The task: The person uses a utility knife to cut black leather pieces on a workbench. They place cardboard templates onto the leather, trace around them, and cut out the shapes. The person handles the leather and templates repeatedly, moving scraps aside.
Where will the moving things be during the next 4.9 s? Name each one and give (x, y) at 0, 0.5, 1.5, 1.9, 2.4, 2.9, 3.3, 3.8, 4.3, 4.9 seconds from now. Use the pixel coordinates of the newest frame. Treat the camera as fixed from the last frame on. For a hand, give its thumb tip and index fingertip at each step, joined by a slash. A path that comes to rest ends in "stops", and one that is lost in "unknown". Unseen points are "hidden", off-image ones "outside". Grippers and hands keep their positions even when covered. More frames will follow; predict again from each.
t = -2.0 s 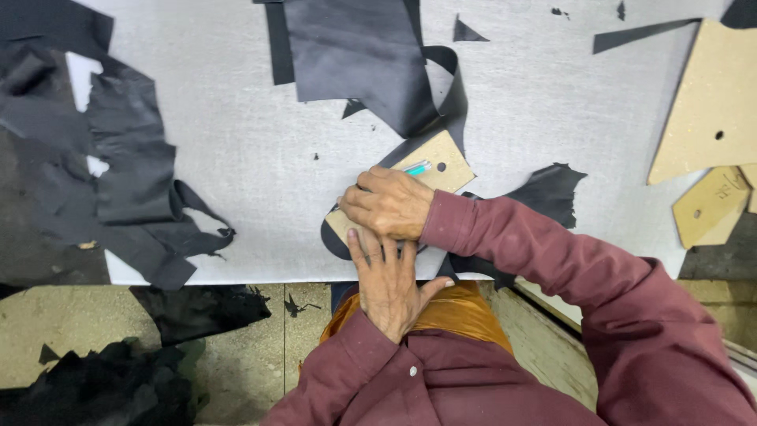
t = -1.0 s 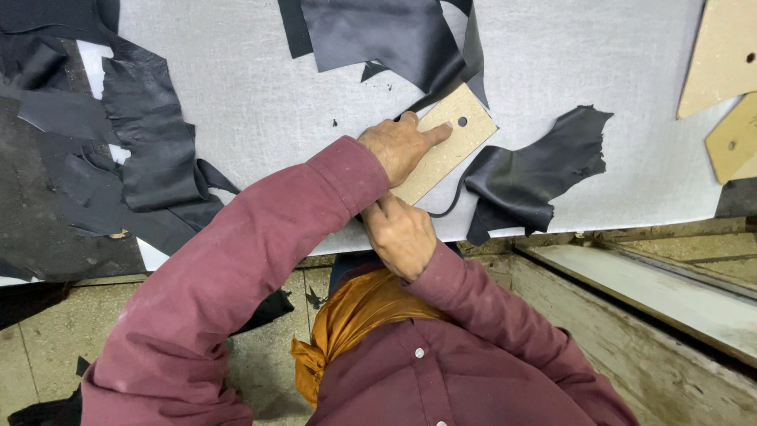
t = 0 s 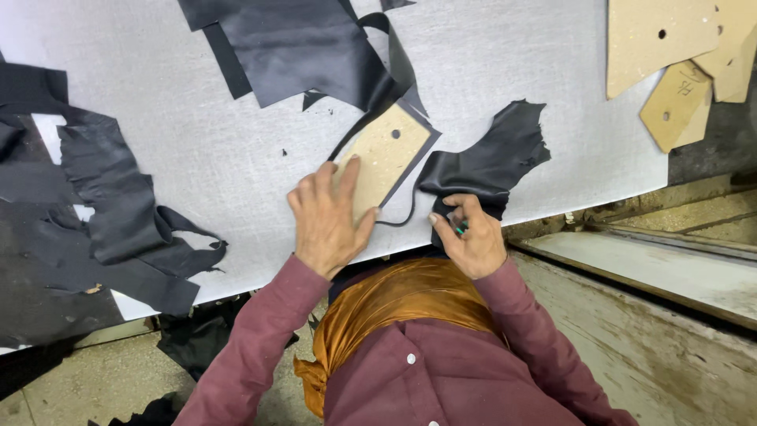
teal utility knife: (460, 228) (466, 209) hidden hidden (373, 249) (466, 180) (527, 140) (539, 155) (534, 169) (528, 188)
rectangular cardboard template with hole: (376, 160) (345, 155) (306, 167) stops
rectangular black leather piece: (423, 133) (423, 133) (288, 238) (29, 231) (45, 199) (125, 156) stops
irregular black leather piece: (485, 169) (497, 159) (478, 177) (427, 166) (376, 167) (397, 194) (396, 162) (466, 95) (465, 95) (434, 128)
small curved black leather scrap: hidden hidden hidden (509, 151) (509, 151) (509, 151) (509, 151) (509, 151) (572, 152) (573, 145)
left hand: (370, 206)/(349, 160) (350, 186)/(320, 154) (273, 212)/(273, 203) outside (102, 221)/(20, 213) (373, 212)/(335, 174) (357, 174)/(341, 160) (419, 166)/(409, 131) (418, 158)/(429, 151) (388, 203)/(395, 195)
right hand: (434, 219)/(450, 200) (446, 205)/(459, 195) (388, 238)/(397, 195) (380, 190)/(384, 200) (300, 255)/(296, 222) (436, 179)/(466, 151) (495, 124)/(508, 114) (515, 156)/(539, 131) (606, 147)/(612, 151) (502, 169)/(515, 145)

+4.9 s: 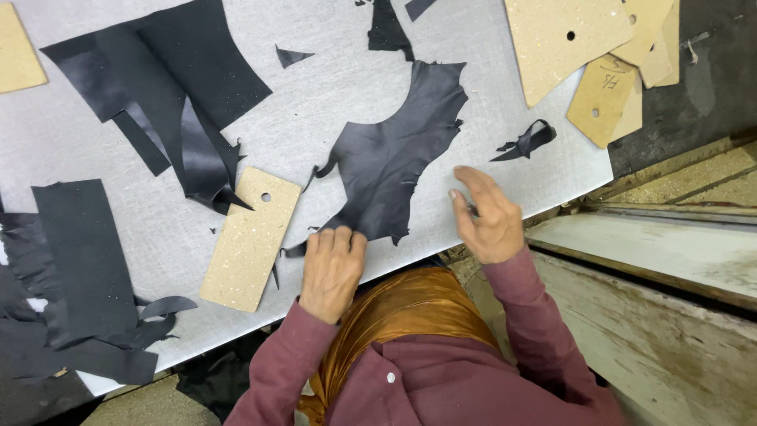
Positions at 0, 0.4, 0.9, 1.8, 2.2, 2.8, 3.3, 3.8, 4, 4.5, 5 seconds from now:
teal utility knife: (472, 209) (479, 235) (423, 293) (484, 128) (484, 150) (493, 156) (500, 116) (508, 76) (529, 73) (511, 150) (459, 210)
rectangular cardboard template with hole: (250, 239) (248, 243) (277, 307) (409, 157) (410, 157) (411, 163) (407, 159) (407, 156) (407, 160) (412, 163) (414, 170)
left hand: (348, 246)/(353, 237) (272, 271)/(210, 252) (250, 337)/(246, 312) (380, 224)/(357, 202) (402, 228)/(369, 201) (398, 231)/(367, 204) (446, 177)/(426, 145) (466, 179)/(443, 131) (463, 179)/(439, 132) (394, 171)/(395, 142) (406, 222)/(407, 168)
right hand: (444, 195)/(450, 171) (380, 232)/(395, 179) (393, 292)/(391, 256) (463, 132)/(465, 106) (479, 144)/(464, 119) (480, 148)/(470, 121) (442, 81)/(451, 44) (425, 66)/(433, 60) (449, 61)/(457, 53) (512, 162)/(506, 141) (466, 217)/(461, 205)

